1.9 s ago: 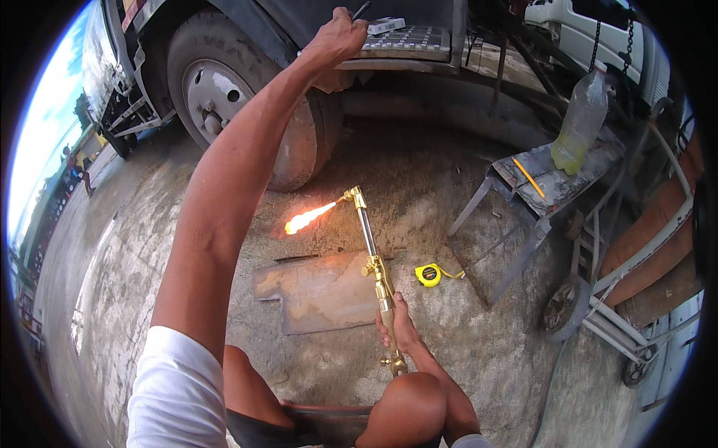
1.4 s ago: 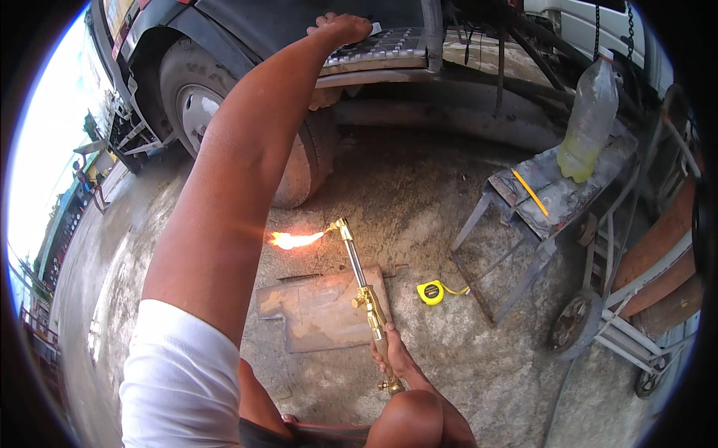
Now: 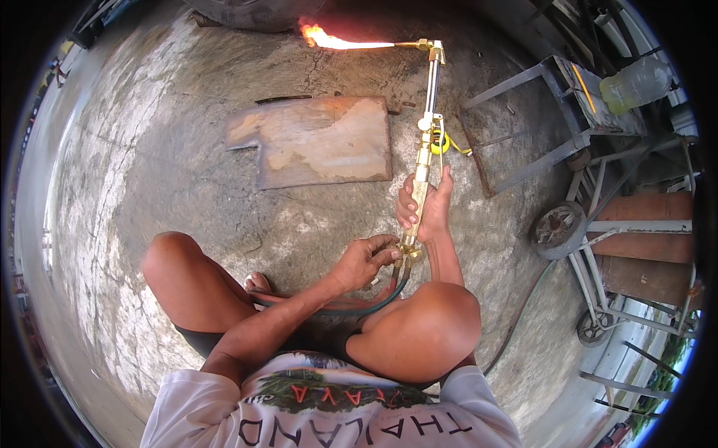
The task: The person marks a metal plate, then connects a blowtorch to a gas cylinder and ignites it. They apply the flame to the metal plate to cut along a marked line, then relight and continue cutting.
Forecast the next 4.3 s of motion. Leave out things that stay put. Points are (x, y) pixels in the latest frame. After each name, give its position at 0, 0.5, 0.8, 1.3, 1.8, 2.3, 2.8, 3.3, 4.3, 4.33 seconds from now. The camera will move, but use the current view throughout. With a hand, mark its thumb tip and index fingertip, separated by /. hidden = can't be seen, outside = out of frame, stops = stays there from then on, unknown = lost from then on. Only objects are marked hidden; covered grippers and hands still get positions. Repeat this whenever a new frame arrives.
brass cutting torch with hoses: (426, 139) (427, 152) (429, 162) (412, 173) (407, 173) (413, 176) (422, 185) (423, 191) (440, 201) (440, 201)
left hand: (397, 253)/(396, 242) (432, 167)/(404, 155) (440, 159)/(412, 159) (413, 153)/(396, 168) (406, 154)/(390, 174) (414, 158)/(397, 179) (425, 168)/(405, 190) (427, 174)/(407, 196) (428, 221)/(434, 217) (427, 221)/(434, 218)
right hand: (453, 166)/(413, 191) (451, 183)/(410, 207) (455, 196)/(413, 220) (435, 201)/(397, 226) (431, 201)/(392, 227) (435, 206)/(397, 232) (441, 218)/(403, 240) (442, 223)/(403, 244) (453, 234)/(409, 241) (452, 234)/(409, 240)

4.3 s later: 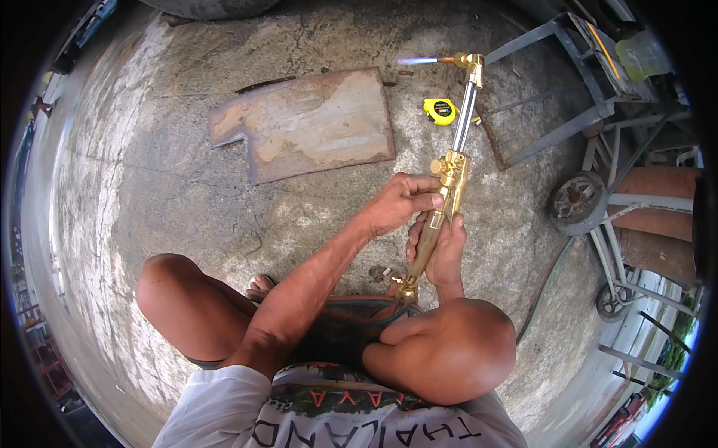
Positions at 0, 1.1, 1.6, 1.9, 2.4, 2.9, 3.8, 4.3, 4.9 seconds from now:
brass cutting torch with hoses: (452, 177) (412, 184) (408, 183) (408, 183) (408, 182) (408, 182) (422, 182) (432, 174) (433, 174)
left hand: (439, 201)/(446, 196) (410, 192)/(407, 187) (408, 192)/(404, 189) (406, 191)/(405, 188) (406, 192)/(403, 189) (407, 193)/(402, 190) (390, 233)/(390, 237) (392, 283)/(394, 277) (391, 284)/(399, 275)
right hand: (468, 213)/(420, 222) (429, 204)/(397, 221) (425, 202)/(394, 221) (425, 201)/(394, 220) (424, 202)/(394, 222) (425, 202)/(394, 221) (440, 208)/(404, 222) (452, 201)/(413, 214) (453, 200)/(415, 214)

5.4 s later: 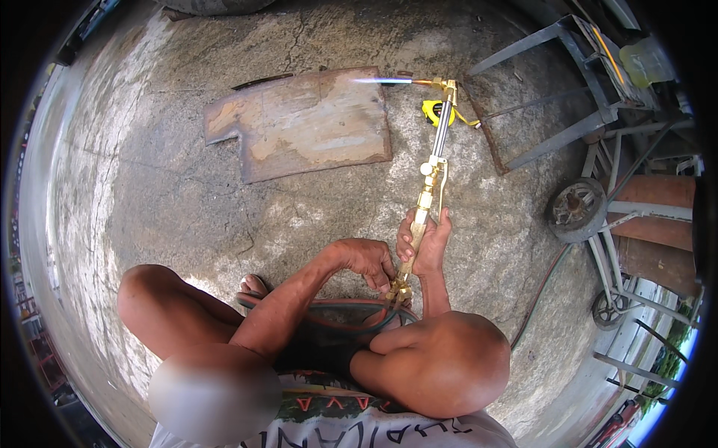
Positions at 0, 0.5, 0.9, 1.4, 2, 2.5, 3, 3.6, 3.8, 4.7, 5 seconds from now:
brass cutting torch with hoses: (431, 180) (426, 184) (424, 186) (425, 187) (425, 186) (426, 182) (427, 182) (427, 181) (426, 181) (422, 190) (411, 190)
left hand: (387, 292)/(394, 285) (417, 202)/(401, 186) (424, 183)/(412, 173) (424, 179)/(414, 176) (427, 172)/(408, 180) (429, 164)/(406, 176) (429, 163)/(407, 178) (428, 162)/(406, 178) (427, 161)/(405, 178) (416, 210)/(415, 208) (412, 211)/(405, 200)

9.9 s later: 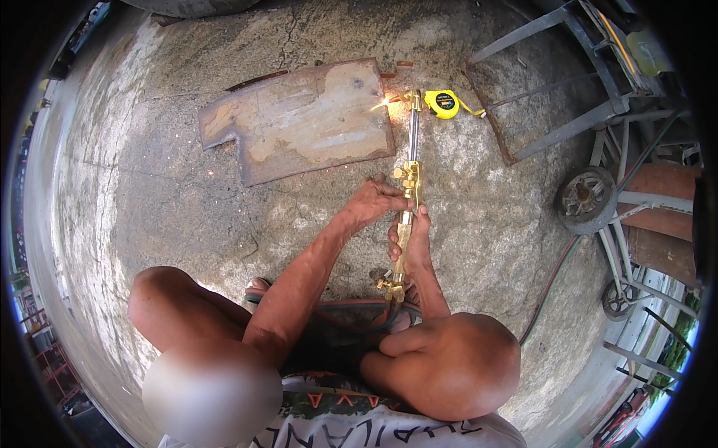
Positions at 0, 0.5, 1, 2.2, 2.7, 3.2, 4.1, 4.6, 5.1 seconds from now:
brass cutting torch with hoses: (411, 184) (411, 183) (411, 184) (407, 184) (407, 183) (406, 184) (405, 183) (404, 183) (426, 176)
left hand: (411, 206)/(403, 197) (411, 205)/(404, 198) (411, 207)/(406, 198) (410, 208)/(403, 198) (409, 207)/(402, 197) (407, 207)/(402, 194) (407, 207)/(404, 197) (407, 207)/(402, 197) (406, 213)/(406, 215)
right hand: (427, 204)/(397, 225) (427, 204)/(397, 225) (426, 204)/(397, 226) (425, 204)/(396, 226) (425, 204)/(397, 227) (423, 203)/(395, 227) (422, 203)/(395, 226) (421, 204)/(394, 226) (459, 208)/(411, 221)

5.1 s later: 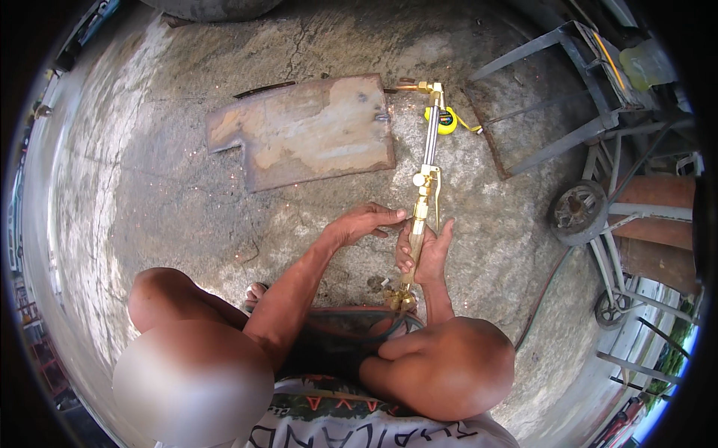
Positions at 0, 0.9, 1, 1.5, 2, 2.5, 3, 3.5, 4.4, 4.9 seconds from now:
brass cutting torch with hoses: (425, 188) (454, 78) (450, 70) outside outside outside outside (548, 27) (517, 85) (529, 124)
left hand: (405, 223)/(404, 226) (445, 96)/(407, 82) (444, 62)/(401, 57) outside (408, 135)/(402, 108) (408, 199)/(425, 186) (429, 193)/(412, 168) (428, 257)/(410, 226) unknown
right hand: (456, 219)/(409, 231) (496, 115)/(438, 137) (496, 105)/(437, 131) outside/(364, 51) outside/(362, 11) outside/(419, 39) (537, 35)/(453, 55) (587, 89)/(506, 89) (497, 120)/(483, 155) (511, 161)/(495, 197)

